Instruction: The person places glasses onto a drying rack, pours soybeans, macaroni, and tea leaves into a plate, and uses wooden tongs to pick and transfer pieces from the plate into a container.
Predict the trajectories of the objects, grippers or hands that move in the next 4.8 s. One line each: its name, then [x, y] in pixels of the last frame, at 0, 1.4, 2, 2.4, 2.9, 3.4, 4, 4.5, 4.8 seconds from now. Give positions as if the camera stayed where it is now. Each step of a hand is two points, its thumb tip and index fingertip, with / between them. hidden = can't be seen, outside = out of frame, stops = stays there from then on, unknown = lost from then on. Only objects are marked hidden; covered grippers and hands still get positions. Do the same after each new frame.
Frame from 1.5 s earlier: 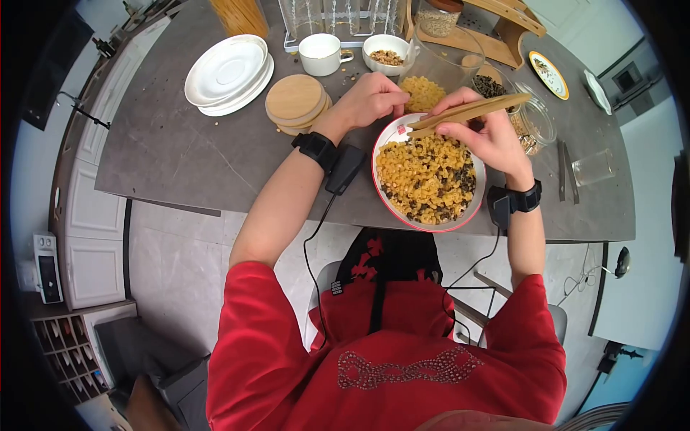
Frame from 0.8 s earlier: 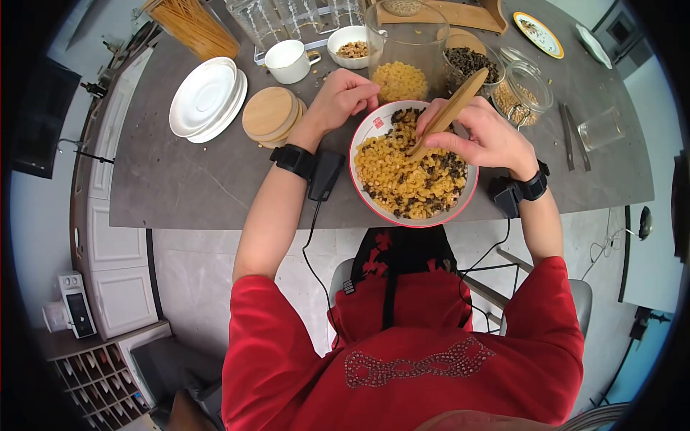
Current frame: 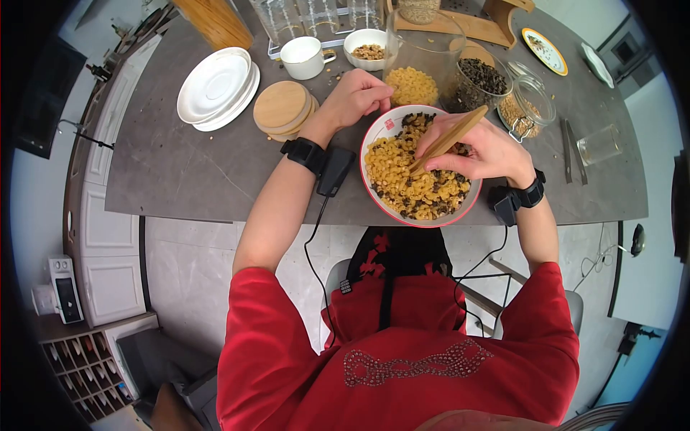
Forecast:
wooden tongs: [448, 138] [386, 101] [414, 57] outside [400, 90] [378, 96] outside [373, 102] [362, 111]
right hand: [430, 171]/[426, 156] [396, 143]/[397, 125] [412, 95]/[423, 80] [460, 5]/outside [405, 128]/[397, 106] [392, 130]/[404, 112] [449, 10]/outside [384, 134]/[392, 116] [380, 137]/[377, 113]

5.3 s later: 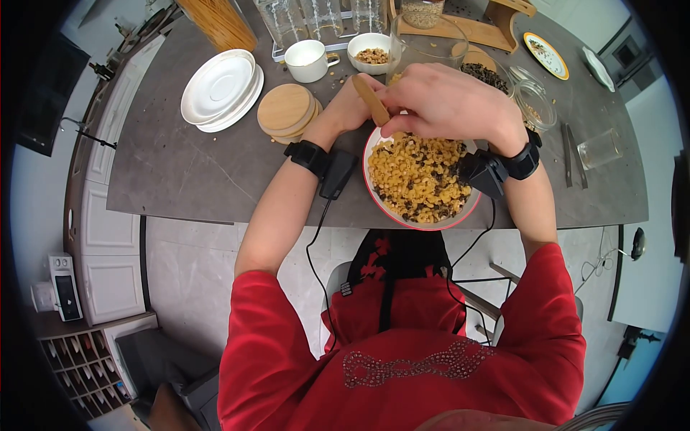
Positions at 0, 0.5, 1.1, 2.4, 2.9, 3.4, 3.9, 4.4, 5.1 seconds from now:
wooden tongs: [373, 103] [363, 119] [481, 9] [418, 101] [463, 11] [450, 84] [400, 105] [444, 10] [438, 51]
right hand: [386, 135]/[398, 112] [381, 143]/[374, 118] [459, 32]/[453, 15] [433, 127]/[430, 103] [468, 15]/outside [450, 118]/[453, 99] [420, 135]/[415, 111] [463, 14]/outside [424, 93]/[427, 74]

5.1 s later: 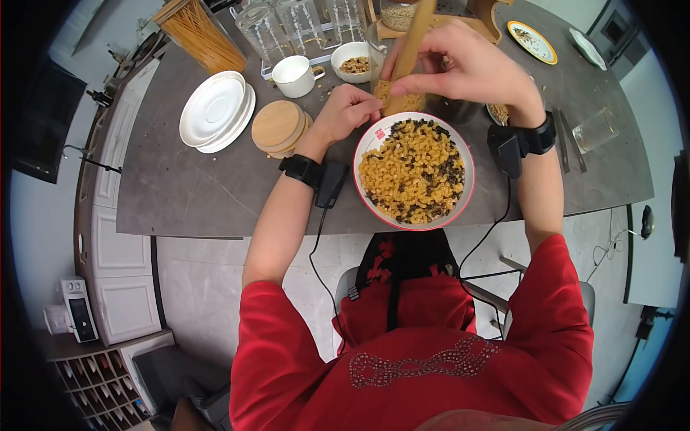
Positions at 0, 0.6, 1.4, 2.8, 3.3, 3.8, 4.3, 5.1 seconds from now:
wooden tongs: [409, 54] [486, 111] [479, 113] [470, 100] [466, 103] [507, 97] [481, 120] [464, 128]
left hand: [379, 104]/[374, 120] [380, 104]/[374, 122] [381, 103]/[371, 119] [403, 109]/[371, 42] [404, 113]/[371, 41] [402, 111]/[376, 43] stops
right hand: [400, 97]/[402, 78] [456, 111]/[456, 100] [453, 129]/[452, 121] [445, 113]/[450, 109] [443, 119]/[449, 117] [487, 101]/[480, 78] [455, 133]/[452, 126] [442, 144]/[441, 136]

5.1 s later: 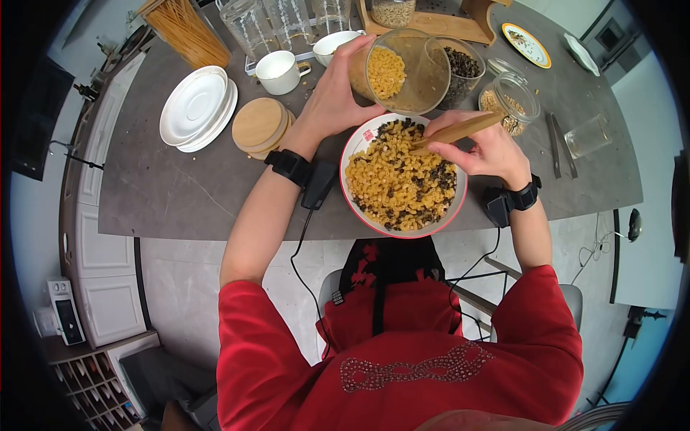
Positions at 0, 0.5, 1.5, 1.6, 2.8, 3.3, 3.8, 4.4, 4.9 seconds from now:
wooden tongs: [458, 131] [466, 125] [491, 122] [472, 123] [457, 122] [465, 110] [460, 113] [457, 119] [445, 127]
clear jar with macaroni: [401, 72] [401, 72] [403, 76] [403, 75] [399, 72] [399, 72] [386, 73] stops
left hand: [390, 109]/[369, 38] [389, 109]/[369, 38] [392, 111]/[374, 40] [391, 111]/[373, 40] [392, 115]/[365, 39] [392, 115]/[363, 40] [384, 118]/[353, 40] stops
right hand: [434, 148]/[434, 139] [436, 140]/[433, 130] [463, 128]/[458, 117] [445, 133]/[443, 124] [434, 138]/[433, 129] [443, 125]/[444, 121] [435, 127]/[436, 119] [431, 137]/[430, 128] [426, 139]/[424, 131]

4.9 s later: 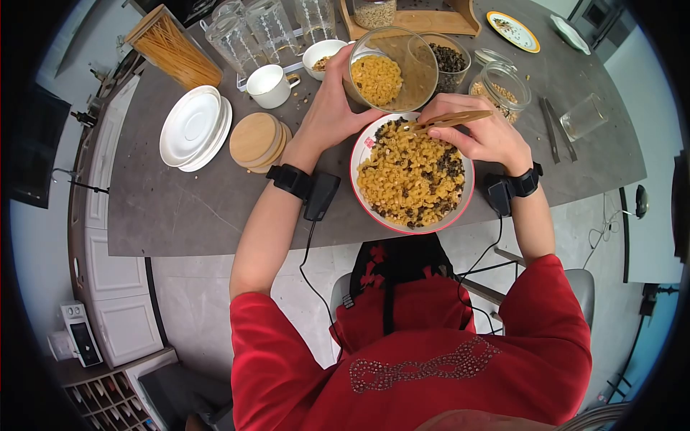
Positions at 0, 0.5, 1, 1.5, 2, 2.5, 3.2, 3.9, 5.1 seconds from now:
wooden tongs: [450, 120] [465, 111] [484, 93] [465, 111] [461, 112] [488, 99] [463, 111] [495, 97] [461, 120]
right hand: [433, 133]/[430, 125] [440, 125]/[436, 121] [468, 99]/[455, 68] [440, 134]/[440, 127] [442, 135]/[458, 135] [474, 107]/[465, 90] [438, 125]/[437, 121] [481, 106]/[465, 92] [442, 135]/[436, 126]

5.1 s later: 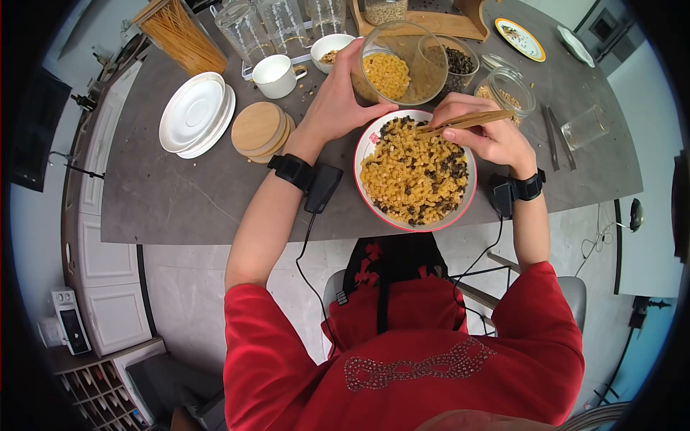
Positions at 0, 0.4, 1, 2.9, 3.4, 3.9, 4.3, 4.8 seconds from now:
wooden tongs: [464, 122] [466, 118] [500, 91] [517, 129] [479, 118] [476, 112] [476, 110] [476, 103]
clear jar with macaroni: [400, 68] [402, 66] [406, 64] [431, 91] [419, 91] [405, 76] [405, 73] [405, 70]
left hand: [394, 111]/[358, 39] [397, 110]/[361, 39] [403, 108]/[366, 35] [400, 98]/[369, 35] [403, 104]/[371, 33] stops
right hand: [444, 136]/[438, 127] [444, 131]/[438, 122] [495, 94]/[478, 71] [497, 80]/[492, 83] [462, 130]/[457, 127] [453, 125]/[446, 117] [449, 123]/[443, 115] [452, 115]/[448, 112]

